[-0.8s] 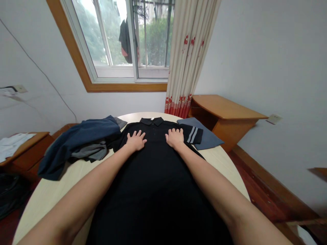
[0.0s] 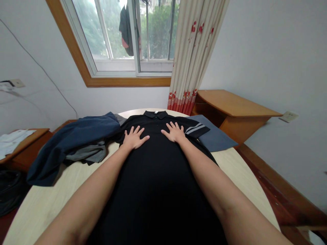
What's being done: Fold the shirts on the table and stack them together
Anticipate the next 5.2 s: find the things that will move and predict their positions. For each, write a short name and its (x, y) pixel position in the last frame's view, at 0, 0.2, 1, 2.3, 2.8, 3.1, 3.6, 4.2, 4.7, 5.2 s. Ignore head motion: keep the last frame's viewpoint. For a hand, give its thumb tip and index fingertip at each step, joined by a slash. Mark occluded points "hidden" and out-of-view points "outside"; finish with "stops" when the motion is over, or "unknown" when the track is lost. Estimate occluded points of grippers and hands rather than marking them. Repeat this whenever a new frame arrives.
black polo shirt with striped sleeve: (155, 167) (155, 167) (157, 167) (157, 178) (159, 174) (157, 175) (156, 177) (161, 173) (159, 173) (159, 170)
left hand: (149, 136)/(144, 128) (148, 135)/(144, 129) (126, 164)/(122, 152) (143, 175)/(141, 159) (144, 175)/(140, 158) stops
right hand: (162, 130)/(167, 124) (164, 130)/(169, 126) (188, 157)/(189, 148) (167, 163)/(167, 148) (159, 144)/(161, 135) (151, 154)/(154, 142) (156, 151)/(156, 141) (201, 122)/(204, 122) (203, 115)/(202, 113) (184, 124)/(187, 119)

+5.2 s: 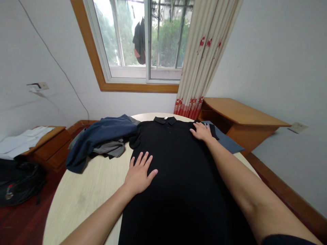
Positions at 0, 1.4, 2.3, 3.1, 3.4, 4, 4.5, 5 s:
right hand: (192, 129)/(195, 124) (173, 152)/(173, 145) stops

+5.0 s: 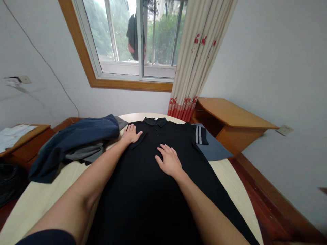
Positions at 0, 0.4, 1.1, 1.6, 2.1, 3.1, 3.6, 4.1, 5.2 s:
black polo shirt with striped sleeve: (156, 174) (155, 172) (155, 172) (156, 171) (155, 172) (155, 177) (154, 175) (152, 175) (150, 168)
left hand: (142, 130)/(135, 125) (146, 134)/(143, 129) (140, 130)/(133, 124) (145, 138)/(140, 131) (131, 155)/(126, 145) (132, 159)/(131, 147) stops
right hand: (156, 156)/(157, 148) (156, 156)/(157, 148) (157, 156)/(157, 148) (156, 156)/(157, 148) (156, 156)/(157, 148) (199, 135)/(201, 135) unknown

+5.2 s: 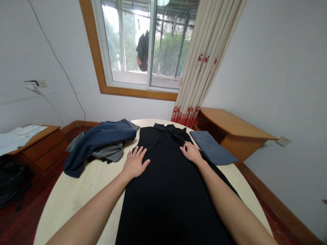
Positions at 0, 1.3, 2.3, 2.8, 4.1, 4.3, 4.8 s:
black polo shirt with striped sleeve: (163, 170) (166, 173) (165, 172) (164, 176) (164, 178) (164, 179) (165, 176)
right hand: (181, 147)/(183, 151) (187, 131)/(189, 132) (177, 139)/(180, 135) (178, 149)/(182, 143) (183, 153)/(184, 146) (184, 153)/(185, 147) outside/(139, 219)

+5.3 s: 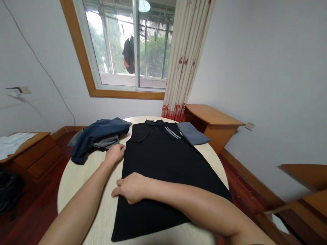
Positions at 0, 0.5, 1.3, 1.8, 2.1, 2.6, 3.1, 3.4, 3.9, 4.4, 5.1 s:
black polo shirt with striped sleeve: (155, 161) (155, 160) (159, 160) (168, 159) (169, 159) (167, 157) (165, 154) (165, 154) (165, 153) (165, 153) (167, 156)
left hand: (125, 148)/(125, 149) (127, 146)/(127, 144) (136, 137)/(133, 134) (151, 136)/(150, 135) (154, 134)/(153, 136) (148, 134)/(147, 132) (148, 129)/(146, 125) (152, 129)/(149, 125) (148, 125)/(148, 122) (150, 125)/(149, 124) (155, 147)/(152, 140)
right hand: (123, 198)/(113, 197) (123, 194)/(120, 196) (137, 188)/(130, 192) (162, 182)/(155, 190) (164, 187)/(163, 187) (166, 179)/(163, 181) (156, 161)/(155, 162) (154, 162)/(154, 162) (154, 163)/(154, 161) (154, 162)/(154, 161) (161, 148)/(161, 152)

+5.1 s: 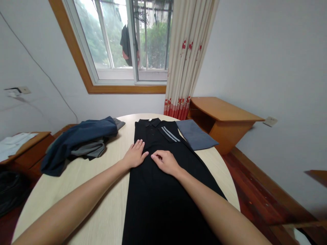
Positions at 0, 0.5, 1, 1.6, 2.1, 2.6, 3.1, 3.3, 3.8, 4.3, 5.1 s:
black polo shirt with striped sleeve: (160, 165) (160, 165) (151, 159) (147, 157) (146, 160) (150, 159) (150, 161) (149, 162) (152, 162) stops
left hand: (148, 152)/(145, 143) (150, 143)/(146, 136) (143, 138)/(140, 132) (137, 135)/(134, 128) (131, 199)/(139, 169) (118, 189)/(119, 177) (107, 202)/(111, 190) (104, 205)/(109, 193) (122, 174)/(120, 177) (122, 177)/(122, 178) (123, 177)/(123, 178)
right hand: (152, 156)/(152, 161) (152, 156)/(154, 148) (145, 148)/(148, 141) (140, 145)/(143, 139) (145, 154)/(147, 146) (180, 154)/(183, 146) (181, 164)/(187, 164) (183, 165)/(188, 167) (167, 141)/(170, 136) (174, 135)/(174, 135) (161, 128)/(163, 123)

